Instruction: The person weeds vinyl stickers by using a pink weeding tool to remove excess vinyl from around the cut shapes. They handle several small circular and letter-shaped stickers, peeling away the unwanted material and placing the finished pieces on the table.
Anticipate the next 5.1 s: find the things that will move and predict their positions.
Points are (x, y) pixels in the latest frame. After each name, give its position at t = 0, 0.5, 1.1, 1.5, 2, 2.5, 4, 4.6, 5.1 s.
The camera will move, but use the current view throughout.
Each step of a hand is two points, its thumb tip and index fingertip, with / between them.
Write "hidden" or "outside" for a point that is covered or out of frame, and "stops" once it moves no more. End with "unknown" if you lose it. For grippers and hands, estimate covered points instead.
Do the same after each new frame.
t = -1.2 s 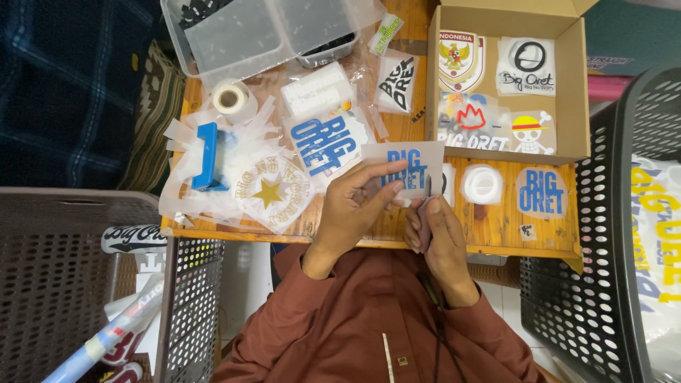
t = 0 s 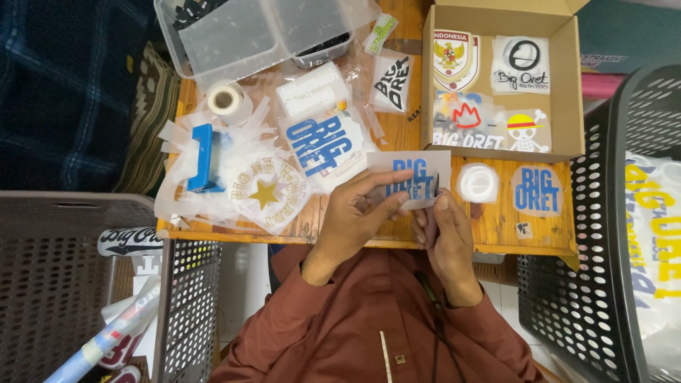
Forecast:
translucent sticker with blue BIG ORET lettering: (411, 180) (412, 184) (414, 190) (417, 197) (416, 202) (420, 197) (406, 203) (368, 187) (370, 194)
left hand: (409, 196)/(412, 167) (410, 203)/(413, 174) (412, 209)/(416, 180) (416, 217)/(420, 188) (415, 221)/(419, 190) (422, 189)/(419, 133) (419, 184)/(446, 171) (366, 169)/(375, 132) (366, 175)/(377, 141)
right hand: (446, 198)/(418, 201) (447, 200)/(422, 197) (451, 201)/(426, 203) (457, 199)/(426, 205) (458, 198)/(430, 208) (452, 198)/(428, 213) (448, 201)/(426, 207) (351, 230)/(362, 213) (382, 208)/(387, 205)

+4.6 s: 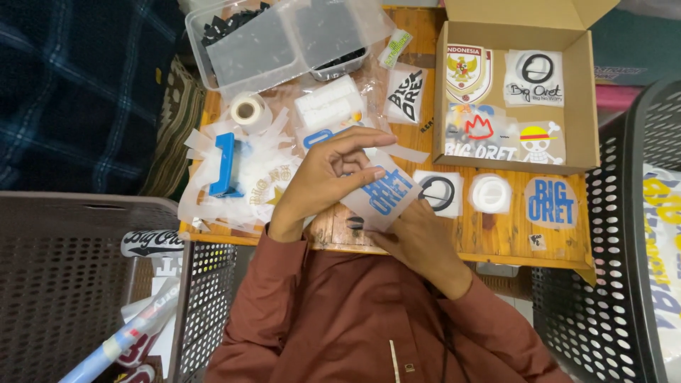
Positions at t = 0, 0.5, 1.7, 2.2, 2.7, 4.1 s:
translucent sticker with blue BIG ORET lettering: (384, 190) (386, 197) (383, 259) (380, 264) (377, 236) (396, 162)
thin translucent offcut strip: (408, 154) (408, 162) (322, 167) (262, 138) hidden hidden
left hand: (383, 173)/(391, 137) (383, 179)/(393, 146) (378, 242)/(384, 216) (375, 248)/(377, 228) (367, 223)/(373, 208) (388, 174)/(375, 163)
right hand: (366, 234)/(377, 218) (396, 213)/(401, 210) (338, 167)/(330, 163) (281, 142)/(268, 143) (344, 146)/(336, 130) (420, 223)/(411, 206)

